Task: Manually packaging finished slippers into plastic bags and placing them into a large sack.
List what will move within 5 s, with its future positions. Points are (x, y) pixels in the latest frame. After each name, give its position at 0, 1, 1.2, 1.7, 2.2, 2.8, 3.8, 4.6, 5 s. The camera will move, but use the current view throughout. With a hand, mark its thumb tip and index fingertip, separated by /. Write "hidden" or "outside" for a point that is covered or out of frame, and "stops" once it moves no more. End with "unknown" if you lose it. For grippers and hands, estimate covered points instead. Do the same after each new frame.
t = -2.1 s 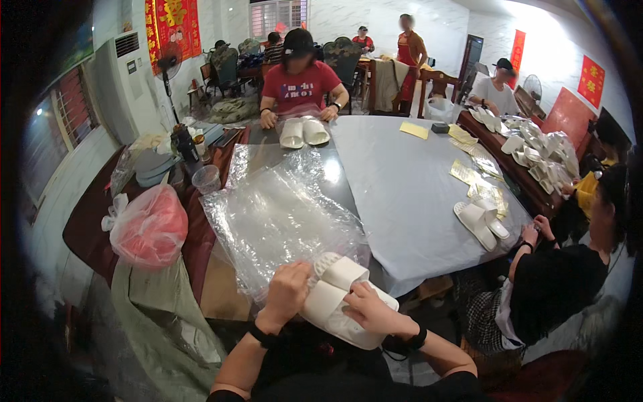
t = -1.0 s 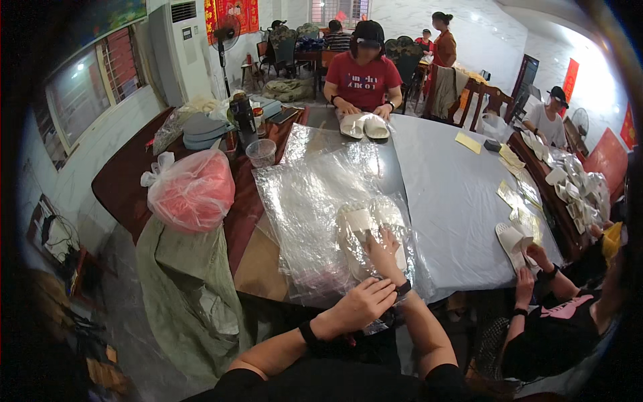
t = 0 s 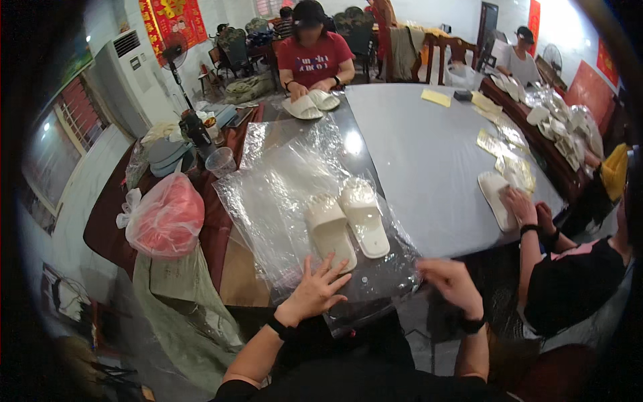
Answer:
pair of white slippers: (348, 225) (348, 232) (349, 232) (351, 237) (344, 245) (244, 250) (205, 345) (222, 311) hidden
clear plastic bag: (347, 241) (341, 237) (340, 232) (338, 231) (338, 241) (229, 253) (196, 344) (217, 310) hidden
left hand: (344, 299)/(350, 276) (315, 298)/(323, 292) (305, 285)/(313, 279) (306, 283)/(305, 253) (341, 282)/(348, 256) (207, 284)/(207, 276) (181, 339)/(187, 339) (231, 316)/(222, 311) (214, 331)/(213, 329)
right hand: (426, 281)/(418, 266) (422, 289)/(404, 273) (408, 276)/(404, 268) (399, 261)/(404, 246) (383, 276)/(374, 265) (388, 252)/(388, 253) (405, 246)/(406, 249) stops

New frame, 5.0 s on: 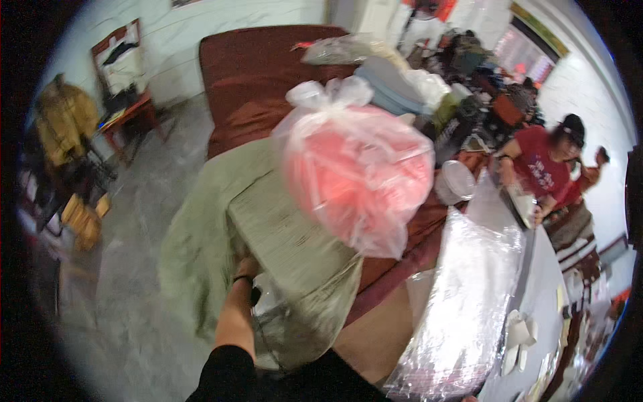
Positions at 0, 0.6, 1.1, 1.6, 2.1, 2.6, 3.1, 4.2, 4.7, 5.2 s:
pair of white slippers: (518, 342) (518, 342) (518, 342) (518, 342) (518, 342) (518, 342) (520, 346) (516, 384) outside outside
clear plastic bag: (462, 307) (462, 307) (462, 307) (462, 307) (462, 307) (462, 307) (462, 307) (462, 307) (462, 307) (481, 328)
left hand: (255, 255)/(254, 250) (310, 256)/(304, 245) (283, 256)/(281, 249) (379, 368)/(398, 369) outside/(446, 394) (397, 358)/(424, 350) (396, 370)/(417, 365) (398, 341)/(419, 345) (408, 333)/(432, 330) (424, 360)/(461, 357)
right hand: (467, 400)/(469, 398) outside (455, 396)/(458, 399) (448, 392)/(456, 385) outside/(491, 396) (480, 393)/(493, 379) (509, 352)/(518, 337) (510, 383)/(514, 377) outside outside

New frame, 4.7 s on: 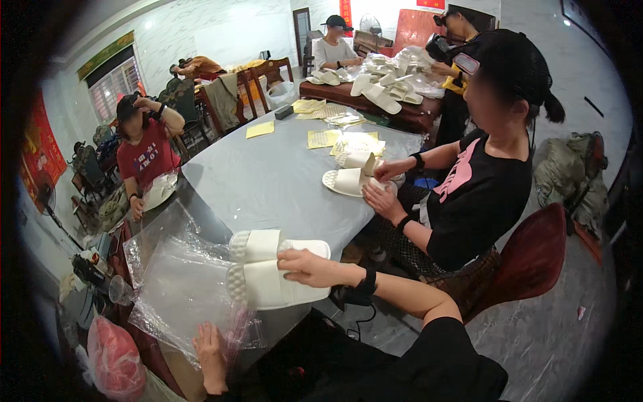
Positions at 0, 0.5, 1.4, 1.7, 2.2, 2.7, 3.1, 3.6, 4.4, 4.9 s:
pair of white slippers: (276, 269) (255, 329) (237, 285) (226, 284) (216, 290) (223, 291) (223, 291) (226, 298) (232, 298) (229, 303)
clear plastic bag: (191, 301) (193, 293) (213, 294) (203, 303) (217, 302) (230, 303) (226, 302) (219, 298) stops
left hand: (217, 347)/(213, 327) (218, 345)/(207, 317) (267, 337)/(270, 311) (271, 344)/(275, 322) (258, 347)/(240, 322) (270, 361)/(255, 341) (261, 369)/(258, 344) (243, 366)/(245, 355) (239, 361)/(233, 342) (266, 355)/(244, 330)
right hand: (289, 280)/(280, 272) (288, 332)/(271, 330) (250, 299)/(236, 286) (243, 300)/(236, 294) (248, 308)/(226, 291) (319, 310)/(307, 308) (303, 272)/(272, 278) (306, 303)/(293, 299) (286, 289)/(286, 280) (278, 300)/(275, 298)

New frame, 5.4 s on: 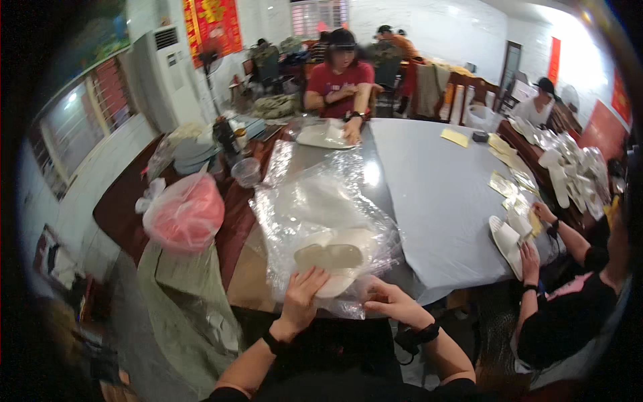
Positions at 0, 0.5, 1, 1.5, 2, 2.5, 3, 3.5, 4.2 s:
pair of white slippers: (332, 261) (260, 262) (156, 328) (186, 315) (220, 327) hidden hidden hidden hidden
clear plastic bag: (330, 259) (255, 261) (154, 331) (185, 315) (221, 326) hidden hidden hidden hidden
left hand: (314, 293)/(325, 272) (227, 296)/(233, 291) (154, 346)/(157, 339) (192, 322)/(197, 320) (237, 320)/(227, 314) (323, 239)/(320, 228) (304, 241)/(302, 230) (261, 280)/(260, 271) (222, 310)/(225, 302)
right hand: (366, 304)/(357, 280) (389, 275)/(386, 275) (388, 273)/(385, 273) (395, 271)/(393, 268) (397, 277)/(396, 277) (393, 298)/(390, 293) (384, 299)/(383, 296) (378, 290)/(378, 287) (387, 281)/(382, 265)

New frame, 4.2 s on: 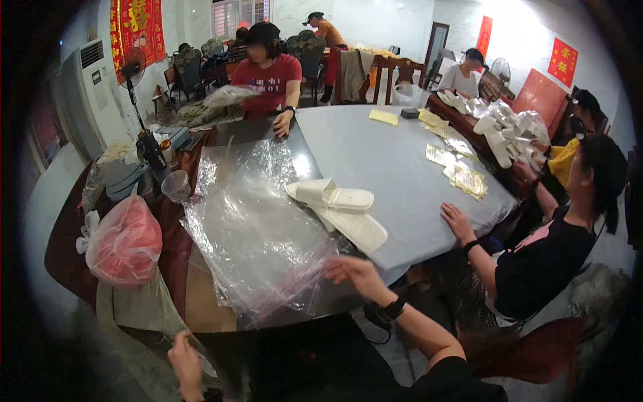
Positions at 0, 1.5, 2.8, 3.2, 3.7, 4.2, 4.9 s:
pair of white slippers: (340, 211) (335, 208) (388, 196) (400, 216) (403, 205) (396, 216) (406, 206)
left hand: (188, 342)/(188, 333) (278, 309)/(273, 282) (283, 309)/(278, 287) (282, 309)/(276, 287) (284, 308)/(278, 287) (281, 304)/(276, 283) (278, 305)/(274, 284)
right hand: (343, 272)/(332, 257) (360, 246)/(362, 228) (403, 222)/(417, 202) (416, 222)/(426, 201) (503, 299)/(408, 336) (383, 232)/(378, 208) (465, 239)/(361, 220)

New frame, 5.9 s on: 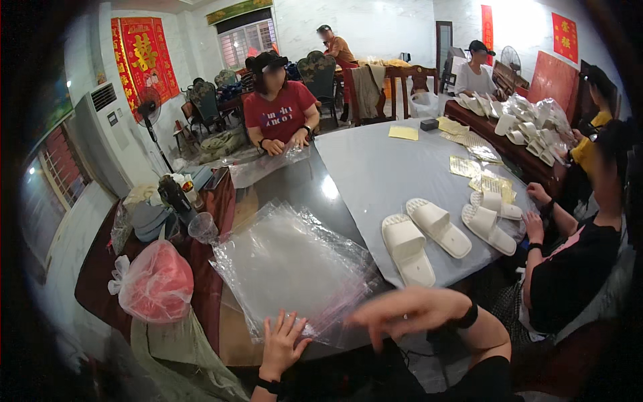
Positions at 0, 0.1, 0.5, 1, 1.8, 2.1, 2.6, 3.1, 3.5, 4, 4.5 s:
pair of white slippers: (423, 239) (423, 239) (423, 241) (417, 235) (360, 308) (352, 342) (356, 320) (350, 326) (351, 325) (343, 335) (344, 321)
clear plastic bag: (293, 273) (293, 273) (293, 273) (293, 273) (286, 272) (290, 270) (284, 273) (283, 272) (282, 272) (284, 265) (279, 271)
left hand: (311, 340)/(304, 321) (310, 340)/(304, 320) (312, 341)/(306, 320) (316, 341)/(309, 320) (304, 326)/(303, 309) (298, 309)/(294, 295) (323, 318)/(317, 299) (310, 312)/(300, 289) (311, 310)/(308, 286) (289, 300)/(286, 288) (309, 311)/(305, 297)
right hand: (388, 334)/(353, 321) (383, 282)/(368, 268) (417, 251)/(416, 244) (417, 234)/(416, 233) (388, 306)/(373, 296) (386, 338)/(369, 335) (367, 326)/(362, 323) (365, 332)/(357, 329) (367, 330)/(360, 328) (369, 338)/(364, 335) (362, 326)/(359, 322)

